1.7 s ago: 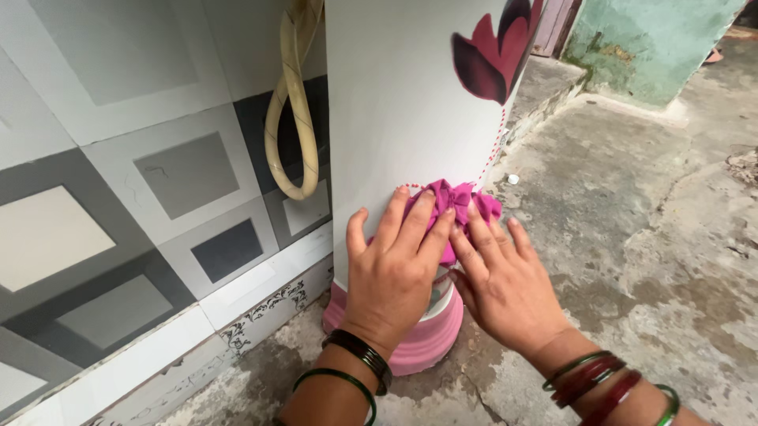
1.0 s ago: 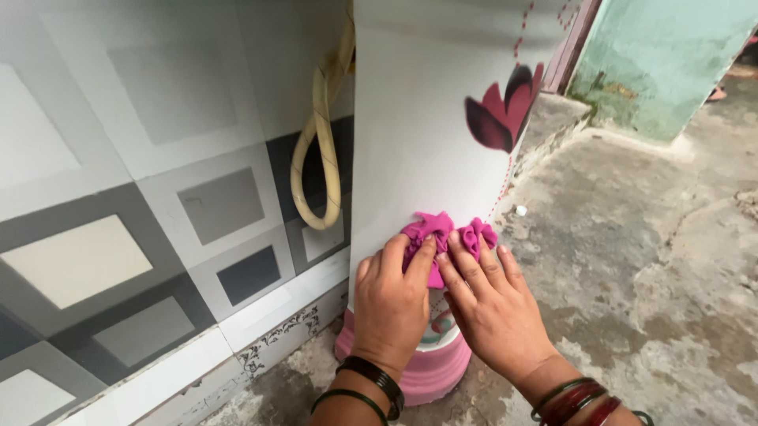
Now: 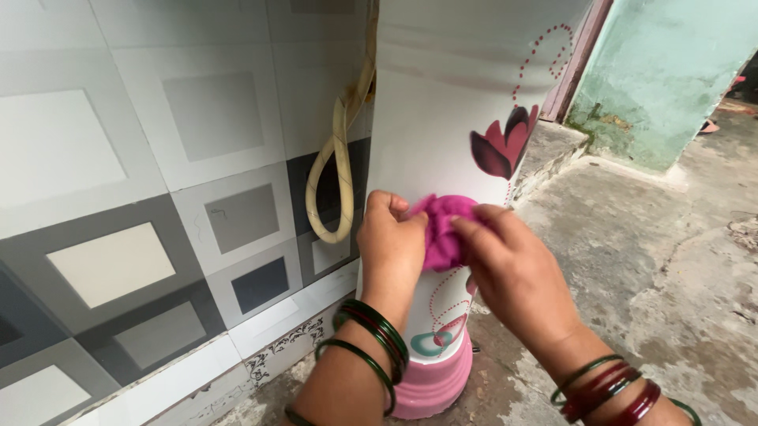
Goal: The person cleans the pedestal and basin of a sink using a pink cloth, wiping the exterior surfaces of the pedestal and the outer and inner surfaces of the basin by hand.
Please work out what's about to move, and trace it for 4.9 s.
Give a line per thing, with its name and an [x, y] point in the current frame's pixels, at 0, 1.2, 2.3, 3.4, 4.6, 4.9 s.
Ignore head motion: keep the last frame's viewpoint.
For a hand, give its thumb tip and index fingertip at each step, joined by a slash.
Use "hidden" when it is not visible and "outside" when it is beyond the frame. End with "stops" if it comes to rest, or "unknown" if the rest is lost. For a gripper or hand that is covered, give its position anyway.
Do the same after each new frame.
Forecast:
pink cloth: [443, 228] [439, 233] [442, 245] [396, 272] [376, 253] [387, 294]
left hand: [416, 217]/[404, 210] [424, 240]/[430, 229] [425, 248]/[436, 234] [386, 289]/[388, 260] [370, 264]/[369, 238] [385, 306]/[381, 278]
right hand: [469, 253]/[457, 220] [466, 250]/[454, 233] [461, 261]/[457, 251] [421, 310]/[409, 284] [401, 280]/[381, 249] [422, 327]/[400, 292]

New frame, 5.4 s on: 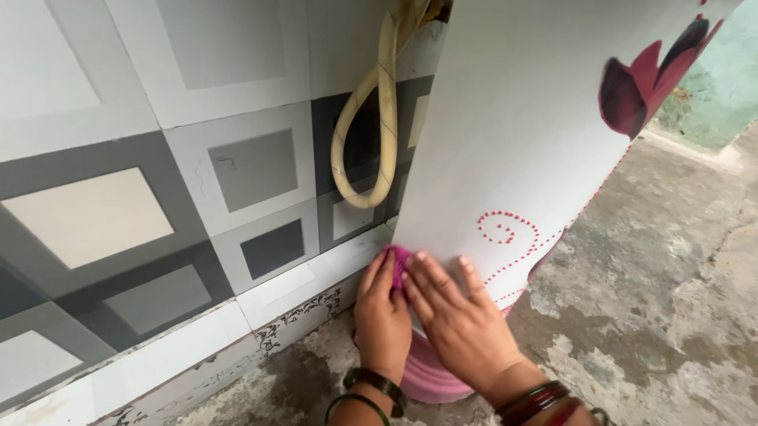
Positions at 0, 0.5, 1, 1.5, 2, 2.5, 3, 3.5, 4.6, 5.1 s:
pink cloth: [399, 266] [423, 313] [477, 217] [543, 219] [622, 181] [741, 77] [641, 157] [532, 277] [583, 199] [549, 232]
left hand: [394, 286]/[391, 250] [426, 326]/[414, 301] [485, 239]/[491, 200] [579, 273]/[603, 234] [675, 248]/[728, 193] outside [704, 216]/[746, 168] [574, 334]/[588, 299] [585, 220]/[603, 184] [551, 250]/[572, 220]
right hand: [424, 314]/[407, 270] [461, 361]/[441, 314] [521, 282]/[511, 227] [541, 308]/[565, 261] [575, 285]/[614, 230] [650, 213]/[720, 144] [585, 260]/[633, 203] [495, 327]/[530, 299] [561, 260]/[590, 219] [566, 283]/[567, 242]

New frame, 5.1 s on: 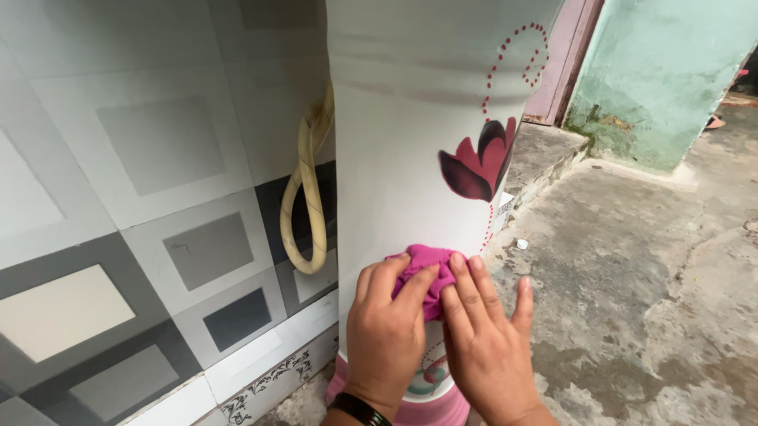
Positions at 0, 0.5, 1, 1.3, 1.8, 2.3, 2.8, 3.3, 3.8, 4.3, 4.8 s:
pink cloth: [425, 275] [419, 200] [411, 167] [404, 179] [405, 228] [434, 278] [425, 293] [466, 244] [472, 299] [439, 343] [437, 351]
left hand: [420, 291]/[429, 264] [405, 225]/[410, 179] [386, 196]/[400, 142] [387, 202]/[393, 154] [391, 254]/[391, 212] [416, 302]/[433, 271] [431, 319]/[440, 288] [454, 274]/[464, 238] [458, 314]/[468, 287] [427, 367]/[441, 347] [425, 367]/[436, 351]
right hand: [456, 317]/[448, 281] [455, 234]/[444, 198] [461, 195]/[437, 162] [443, 206]/[425, 171] [459, 235]/[428, 216] [456, 300]/[454, 284] [446, 331]/[452, 294] [482, 274]/[480, 238] [483, 316]/[478, 289] [452, 367]/[448, 340] [457, 367]/[447, 345]

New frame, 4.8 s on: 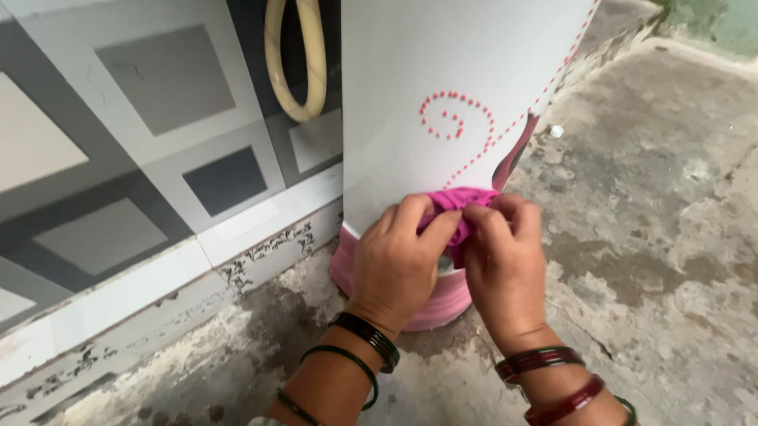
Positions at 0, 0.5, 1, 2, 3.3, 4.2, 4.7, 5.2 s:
pink cloth: [457, 213] [456, 216] [440, 260] [438, 262] [371, 248] [372, 245] [346, 235] [350, 258]
left hand: [441, 229]/[458, 211] [437, 237]/[451, 219] [427, 278]/[438, 268] [425, 279]/[435, 270] [361, 256]/[360, 236] [375, 250]/[362, 230] [345, 241]/[333, 217] [345, 264]/[345, 248]
right hand: [478, 235]/[471, 207] [470, 241]/[465, 220] [455, 275]/[448, 257] [453, 276]/[450, 263] [395, 293]/[390, 254] [387, 279]/[375, 252] [361, 287]/[346, 247] [363, 300]/[348, 264]

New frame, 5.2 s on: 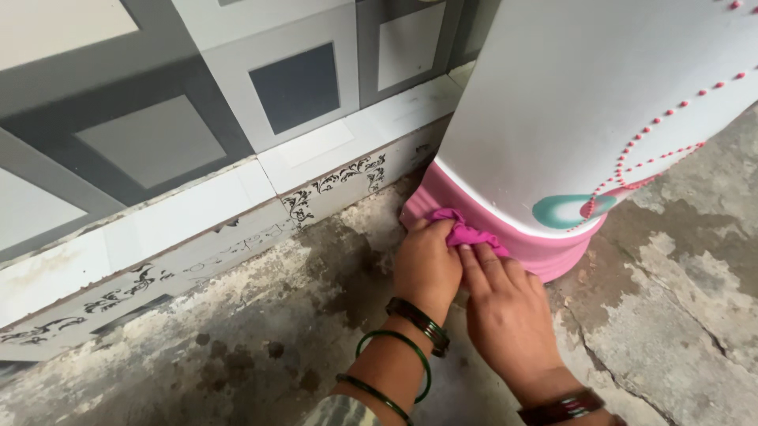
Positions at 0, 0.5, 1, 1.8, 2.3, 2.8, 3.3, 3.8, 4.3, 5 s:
pink cloth: [464, 234] [448, 235] [463, 239] [571, 285] [636, 302] [699, 266] [741, 194] outside outside outside
left hand: [452, 239]/[453, 218] [439, 241]/[426, 221] [456, 235]/[441, 226] [567, 296]/[553, 276] [636, 317]/[625, 292] [697, 316]/[709, 272] [714, 259]/[724, 207] outside outside outside
right hand: [482, 291]/[469, 243] [469, 292]/[459, 246] [488, 302]/[478, 251] [593, 316]/[602, 296] [647, 328]/[654, 305] [682, 296]/[714, 251] [725, 234]/outside outside outside outside

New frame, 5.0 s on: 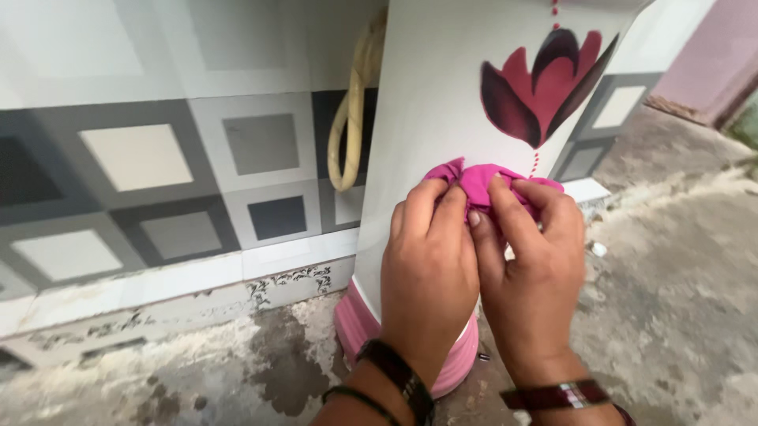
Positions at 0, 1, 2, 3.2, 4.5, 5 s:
pink cloth: [481, 188] [558, 162] outside outside outside outside
left hand: [465, 224]/[462, 194] [546, 197]/[535, 140] [661, 92]/outside [652, 61]/outside outside unknown
right hand: [483, 220]/[498, 186] [568, 189]/[576, 145] [710, 46]/outside [712, 34]/outside outside outside

